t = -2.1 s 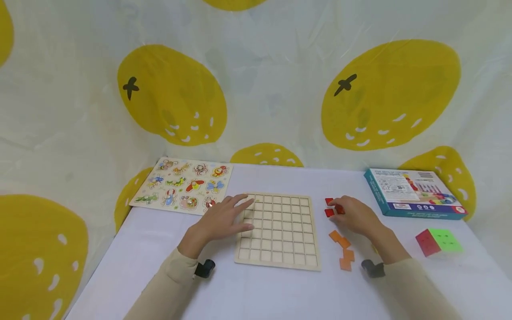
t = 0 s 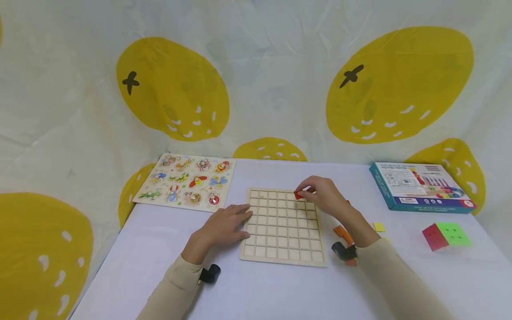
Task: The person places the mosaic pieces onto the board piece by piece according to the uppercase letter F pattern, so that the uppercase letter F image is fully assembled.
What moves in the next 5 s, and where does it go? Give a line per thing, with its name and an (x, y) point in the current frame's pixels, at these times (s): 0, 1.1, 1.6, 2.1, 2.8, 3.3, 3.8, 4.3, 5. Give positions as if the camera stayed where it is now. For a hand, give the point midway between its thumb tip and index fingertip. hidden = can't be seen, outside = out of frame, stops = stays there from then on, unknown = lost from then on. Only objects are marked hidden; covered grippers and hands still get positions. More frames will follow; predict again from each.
red square tile: (298, 195) (273, 205) stops
right hand: (304, 195) (278, 206) (279, 208) (279, 208) (293, 197) (332, 190) (343, 192) (340, 196) (341, 196)

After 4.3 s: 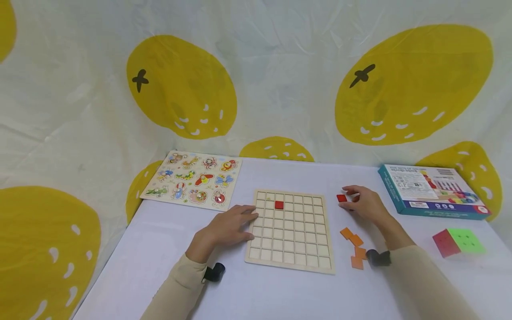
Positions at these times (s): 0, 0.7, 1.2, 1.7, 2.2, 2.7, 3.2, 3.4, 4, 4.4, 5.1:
red square tile: (342, 198) (343, 195) (339, 185) (323, 184) (296, 200) (287, 205) stops
right hand: (347, 198) (348, 198) (344, 187) (329, 185) (302, 201) (292, 206) (294, 207) (293, 207) (294, 206) (294, 206) (324, 192)

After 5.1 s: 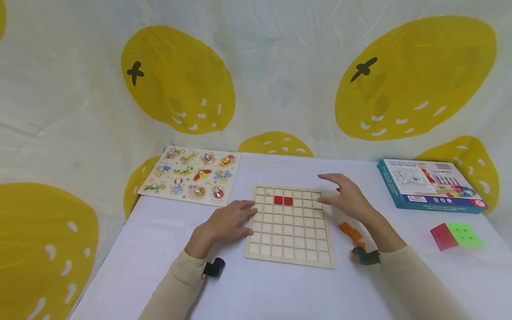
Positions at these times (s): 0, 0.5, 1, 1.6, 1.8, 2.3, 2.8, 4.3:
red square tile: (351, 201) (351, 201) (351, 201) (352, 197) (353, 194) (350, 188) (339, 186) (298, 202)
right hand: (324, 188) (349, 190) (355, 200) (355, 202) (356, 199) (355, 191) (343, 188) (304, 203)

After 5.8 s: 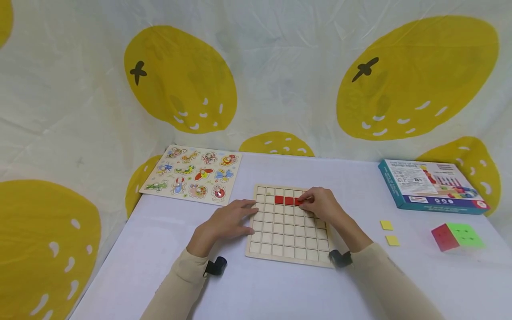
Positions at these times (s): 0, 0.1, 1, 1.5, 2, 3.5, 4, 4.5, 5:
orange square tile: (346, 228) (346, 228) (346, 228) (346, 228) (348, 225) (331, 212) (314, 207) (298, 205) (283, 208)
right hand: (305, 204) (305, 204) (345, 215) (351, 228) (352, 228) (334, 214) (319, 209) (303, 206) (288, 208)

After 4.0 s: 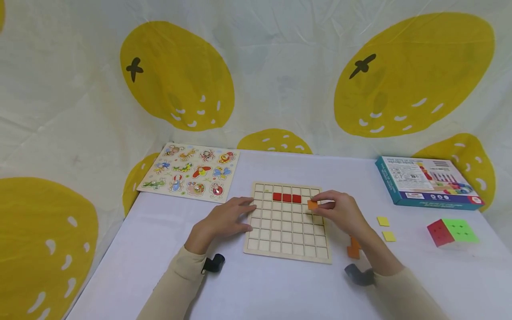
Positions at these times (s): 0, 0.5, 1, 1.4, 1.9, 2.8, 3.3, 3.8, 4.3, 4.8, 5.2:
orange square tile: (312, 204) (296, 202) (281, 205) (277, 205) stops
right hand: (317, 206) (301, 203) (286, 206) (283, 207) (282, 207) (282, 207) (283, 207) (303, 206) (341, 215) (358, 231) (358, 233)

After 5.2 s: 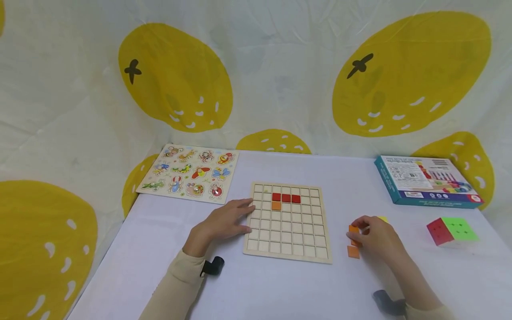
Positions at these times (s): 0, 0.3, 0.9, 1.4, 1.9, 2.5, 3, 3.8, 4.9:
orange square tile: (354, 229) (354, 229) (351, 225) (352, 218) (337, 217) (300, 214) (282, 215) (275, 215) (275, 214)
right hand: (357, 232) (358, 233) (358, 227) (359, 219) (343, 219) (306, 217) (286, 216) (280, 218) (281, 220)

